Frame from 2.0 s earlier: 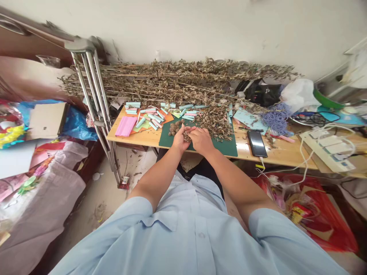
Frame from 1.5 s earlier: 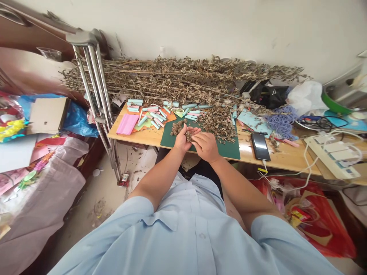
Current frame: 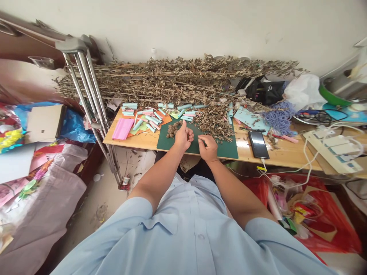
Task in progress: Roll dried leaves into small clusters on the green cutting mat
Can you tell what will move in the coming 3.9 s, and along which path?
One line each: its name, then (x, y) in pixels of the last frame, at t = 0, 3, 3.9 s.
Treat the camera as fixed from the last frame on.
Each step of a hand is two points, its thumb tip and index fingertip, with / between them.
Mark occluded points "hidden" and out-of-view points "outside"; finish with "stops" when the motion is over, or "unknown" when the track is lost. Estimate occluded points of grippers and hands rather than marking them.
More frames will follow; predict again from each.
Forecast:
left hand: (184, 119)/(186, 132) (186, 117)/(199, 116) (186, 125)/(190, 126)
right hand: (200, 140)/(197, 138) (192, 112)/(195, 107) (192, 135)/(192, 132)

